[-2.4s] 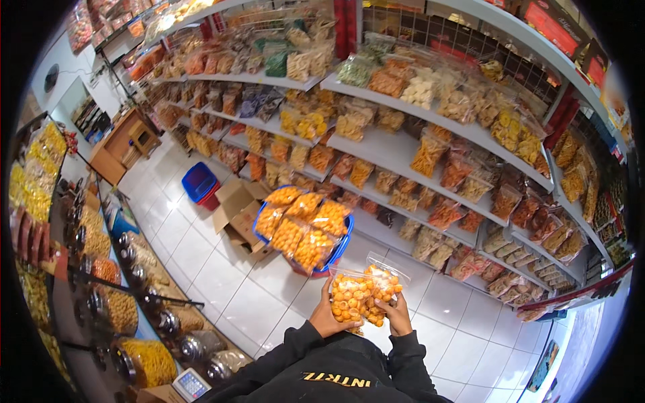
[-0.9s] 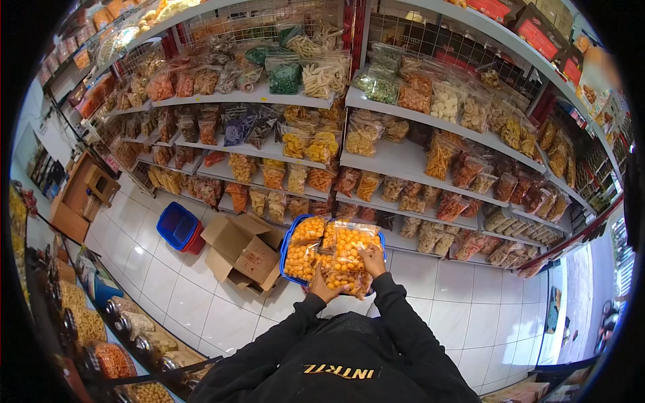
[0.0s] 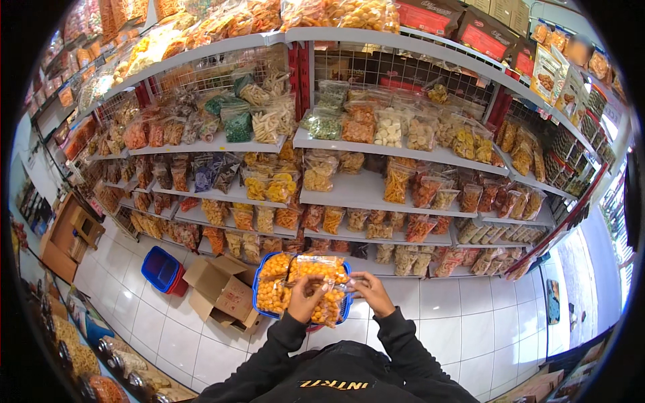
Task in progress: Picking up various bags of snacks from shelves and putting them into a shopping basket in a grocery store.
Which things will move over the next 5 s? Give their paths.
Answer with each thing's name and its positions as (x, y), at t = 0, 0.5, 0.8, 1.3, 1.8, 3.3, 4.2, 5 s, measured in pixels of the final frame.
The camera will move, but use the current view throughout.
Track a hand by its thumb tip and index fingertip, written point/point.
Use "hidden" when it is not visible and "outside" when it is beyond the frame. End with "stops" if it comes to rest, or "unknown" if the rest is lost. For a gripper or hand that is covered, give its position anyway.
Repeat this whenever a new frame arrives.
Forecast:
clear bag of orange ring snacks: (324, 302) (308, 299) stops
clear zip bags of orange cheese balls: hidden outside outside outside outside (433, 120) (374, 344) (300, 381)
left hand: (327, 288)/(323, 279) (395, 279)/(390, 272) (408, 235)/(402, 228) (380, 65)/(370, 60) (383, 30)/(340, 3) (423, 149)/(387, 118) (365, 352)/(348, 335) (294, 386)/(273, 370)
right hand: (354, 282)/(351, 277) (421, 279)/(415, 274) (440, 233)/(433, 227) (414, 48)/(407, 46) outside (468, 106)/(458, 88) (372, 329)/(354, 319) (300, 378)/(310, 333)

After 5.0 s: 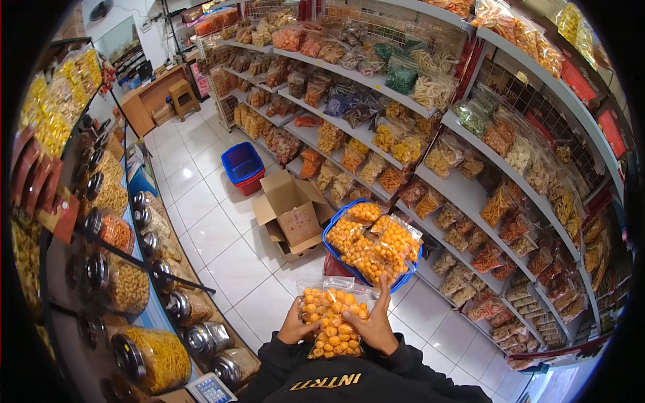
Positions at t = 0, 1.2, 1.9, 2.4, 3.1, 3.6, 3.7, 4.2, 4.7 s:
clear zip bags of orange cheese balls: (334, 319) (377, 245) (378, 246) (375, 250) (377, 248) (377, 251) (377, 251) (374, 250) (372, 263)
left hand: (323, 321)/(313, 297) (354, 246)/(356, 234) (351, 247)/(355, 231) (357, 232)/(358, 221) (361, 243)/(375, 220) (364, 247)/(376, 221) (364, 248)/(376, 222) (364, 246)/(376, 218) (349, 223)/(347, 210)
right hand: (344, 315)/(380, 279) (384, 224)/(415, 228) (374, 216)/(403, 220) (373, 220)/(399, 221) (373, 228)/(392, 228) (375, 232)/(396, 234) (375, 233)/(396, 235) (376, 230)/(398, 233) (407, 252)/(420, 258)

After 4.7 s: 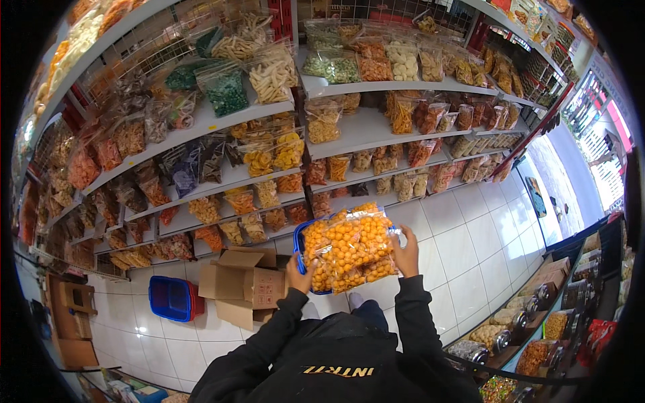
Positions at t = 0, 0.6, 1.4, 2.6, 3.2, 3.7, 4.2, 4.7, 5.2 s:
blue plastic shopping basket: (345, 253) (345, 252) (368, 250) (401, 233) (397, 233) (400, 228) stops
left hand: (316, 262)/(298, 252) (300, 254)/(290, 259) (325, 251)/(311, 256) (376, 234)/(368, 238) (374, 235)/(363, 240) (409, 267)/(401, 272) (403, 278)/(401, 280) (334, 321)/(333, 319) (294, 338)/(295, 339)
right hand: (393, 236)/(402, 226) (388, 224)/(383, 231) (411, 225)/(402, 231) (430, 218)/(424, 220) (425, 214)/(418, 221) (437, 236)/(436, 232) (409, 249)/(406, 251) (347, 286)/(344, 285) (286, 303)/(288, 305)

